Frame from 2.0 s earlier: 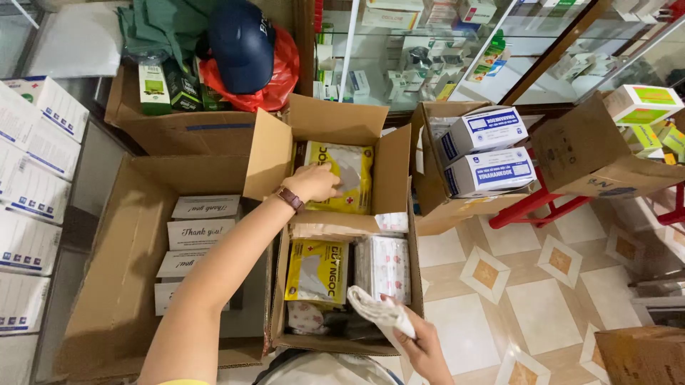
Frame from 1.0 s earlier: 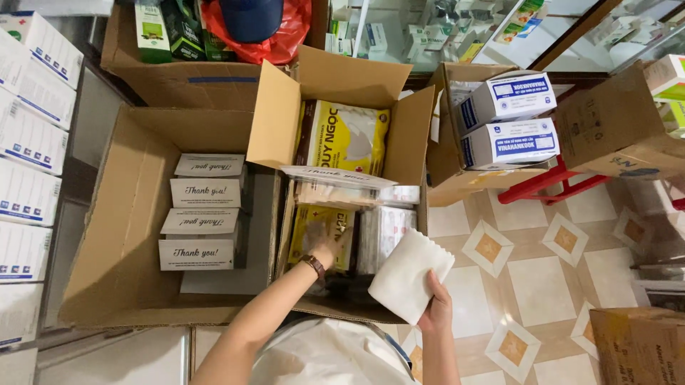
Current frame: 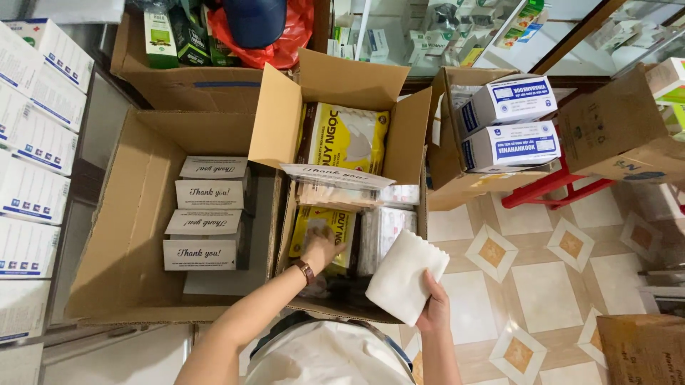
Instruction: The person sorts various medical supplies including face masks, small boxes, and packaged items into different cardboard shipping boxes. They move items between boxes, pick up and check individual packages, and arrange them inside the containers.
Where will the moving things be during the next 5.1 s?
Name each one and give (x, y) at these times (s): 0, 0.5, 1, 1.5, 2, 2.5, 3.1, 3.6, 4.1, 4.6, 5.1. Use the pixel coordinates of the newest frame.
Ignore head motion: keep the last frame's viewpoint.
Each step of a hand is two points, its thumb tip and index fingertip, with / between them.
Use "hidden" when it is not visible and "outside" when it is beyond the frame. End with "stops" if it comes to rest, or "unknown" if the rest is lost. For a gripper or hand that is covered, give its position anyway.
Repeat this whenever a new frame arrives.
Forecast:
folded white cloth: (407, 277) (417, 268) (332, 277) (311, 248) (328, 277) (383, 287) (406, 269) (313, 293) (323, 238) (334, 280) (359, 287)
yellow face mask packet: (323, 236) (334, 242) (325, 243) (351, 262) (316, 242) (335, 260) (335, 267) (330, 247) (307, 274) (314, 252) (331, 247)
left hand: (326, 247)/(343, 237) (323, 246)/(326, 239) (307, 250)/(331, 240) (317, 264)/(324, 237) (306, 247)/(334, 238) (302, 243)/(322, 234) (302, 248)/(329, 241) (308, 262)/(334, 255) (291, 258)/(317, 241) (287, 249)/(314, 235) (327, 283)/(316, 246)
right hand: (428, 273)/(417, 261) (430, 273)/(428, 263) (331, 306)/(316, 270) (303, 284)/(295, 238) (311, 312)/(321, 265) (364, 298)/(364, 280) (406, 269)/(398, 258) (318, 319)/(297, 285) (321, 276)/(308, 233) (337, 313)/(327, 274) (364, 302)/(363, 284)

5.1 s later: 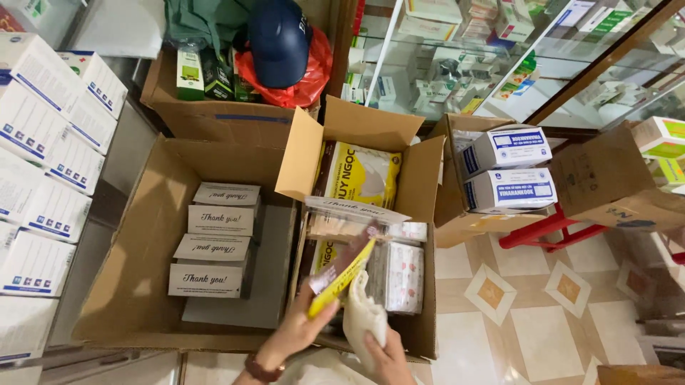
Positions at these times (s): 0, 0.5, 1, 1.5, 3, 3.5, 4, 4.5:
folded white cloth: (364, 318) (420, 311) (410, 324) (409, 325) (338, 298) (342, 289) (350, 286) (378, 339)
yellow face mask packet: (342, 274) (364, 138) (351, 181) (347, 177) stops
yellow face mask packet: (330, 258) (330, 258) (330, 258) (330, 258) (330, 258) (330, 258) (330, 258) (339, 301)
left hand: (337, 310)/(327, 272) (338, 147)/(339, 121) (360, 171)/(364, 159) (365, 192)/(393, 193) unknown
right hand: (369, 333)/(367, 315) (434, 318)/(428, 303) (423, 330)/(419, 315) (423, 329)/(417, 315) (346, 280)/(337, 285) (353, 277)/(347, 280) (371, 281)/(358, 277) (398, 323)/(380, 319)

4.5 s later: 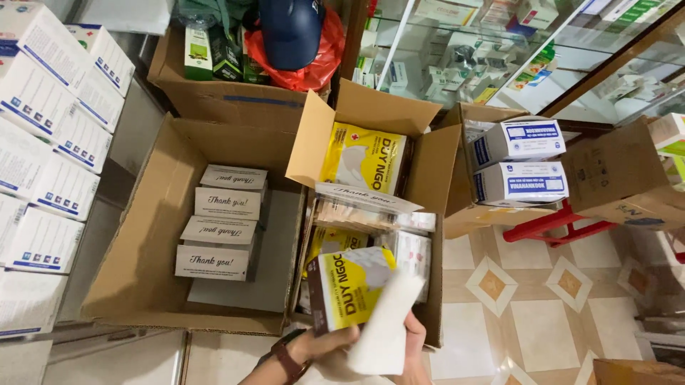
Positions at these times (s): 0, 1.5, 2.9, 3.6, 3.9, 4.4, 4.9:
folded white cloth: (385, 324) (325, 262) (396, 299) (322, 310) (330, 263) (363, 295) (376, 348)
yellow face mask packet: (349, 286) (332, 275) (342, 264) (336, 257) (355, 265) (344, 281) (379, 290)
left hand: (354, 327)/(377, 314) (378, 295)/(355, 256) (317, 266)/(330, 255) (314, 277)/(341, 271) (307, 273)/(336, 259) (334, 277)/(340, 251) (353, 291)/(341, 243)
right hand: (406, 309)/(388, 304) (312, 300)/(306, 258) (400, 288)/(391, 280) (331, 338)/(311, 300) (327, 300)/(311, 262) (359, 307)/(361, 283) (402, 314)/(388, 296)

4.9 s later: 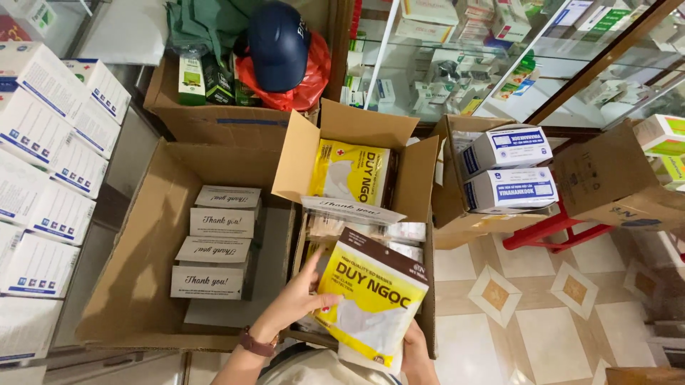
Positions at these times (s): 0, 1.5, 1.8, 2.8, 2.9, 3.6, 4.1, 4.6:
folded white cloth: (369, 358) (399, 316) (399, 316) (399, 320) (398, 322) (405, 317) (414, 299) (415, 307)
yellow face mask packet: (369, 299) (359, 169) (363, 169) (357, 180) stops
left hand: (339, 299)/(328, 253) (341, 176)/(352, 173) (356, 174)/(367, 176) (347, 205)/(386, 189) (349, 208)/(386, 188) (336, 218)/(336, 207) (346, 253)/(354, 239) (359, 226)/(362, 214)
right hand: (393, 322)/(380, 305) (422, 310)/(407, 299) (423, 310)/(408, 299) (422, 316)/(408, 305) (422, 316)/(408, 306) (429, 313)/(411, 301) (430, 292)/(420, 290) (433, 300)/(421, 298)

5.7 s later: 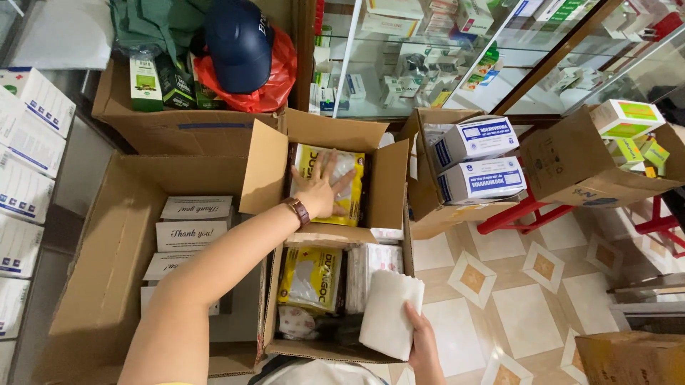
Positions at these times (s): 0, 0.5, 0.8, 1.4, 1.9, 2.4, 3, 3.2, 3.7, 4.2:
folded white cloth: (391, 313) (390, 313) (390, 313) (397, 310) (401, 310) (403, 306) (402, 306) (402, 308) (351, 294) (304, 333)
yellow face mask packet: (310, 278) (310, 278) (310, 278) (310, 278) (310, 278) (308, 275) (310, 275) (317, 276) (331, 321) (330, 296)
left hand: (346, 216)/(354, 171) (333, 250)/(350, 205) (329, 194)/(322, 181) (326, 221)/(323, 217) (326, 292)/(331, 283) (319, 293)/(331, 271) (316, 291)/(317, 285) (311, 294)/(314, 291) (302, 310)/(318, 304) (298, 312)/(319, 297)
right hand: (409, 305)/(398, 301) (408, 305)/(397, 301) (408, 304)/(399, 301) (415, 303)/(404, 298) (419, 303)/(408, 297) (423, 301)/(413, 294) (422, 301)/(409, 296) (423, 303)/(410, 297) (352, 326)/(355, 307) (300, 367)/(281, 331)

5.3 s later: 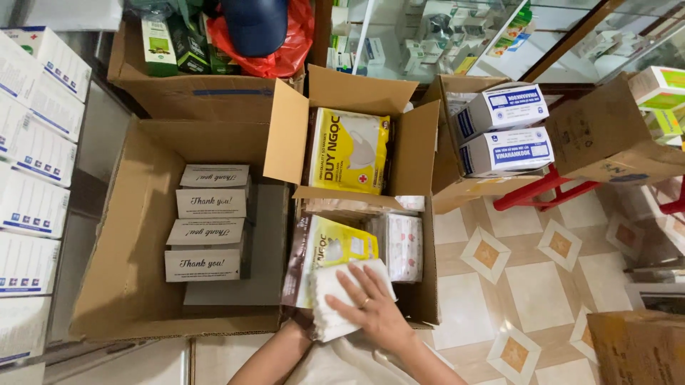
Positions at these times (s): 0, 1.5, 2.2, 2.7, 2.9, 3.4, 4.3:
folded white cloth: (348, 297) (321, 291) (356, 287) (396, 236) (393, 237) (403, 243) (403, 243)
yellow face mask packet: (334, 255) (343, 246) (325, 258) (325, 256) (323, 264) (346, 270) (398, 141)
left hand: (330, 265)/(354, 256) (312, 275)/(335, 260) (310, 249)/(336, 237) (312, 253)/(338, 245) (309, 261)/(334, 254) (322, 261)/(345, 258) (335, 272)/(347, 251)
right hand: (350, 322)/(326, 300) (329, 321)/(301, 287) (368, 309)/(362, 282) (399, 237)/(417, 212) (379, 239)/(406, 215) (382, 275)/(379, 270) (465, 160)/(446, 121)

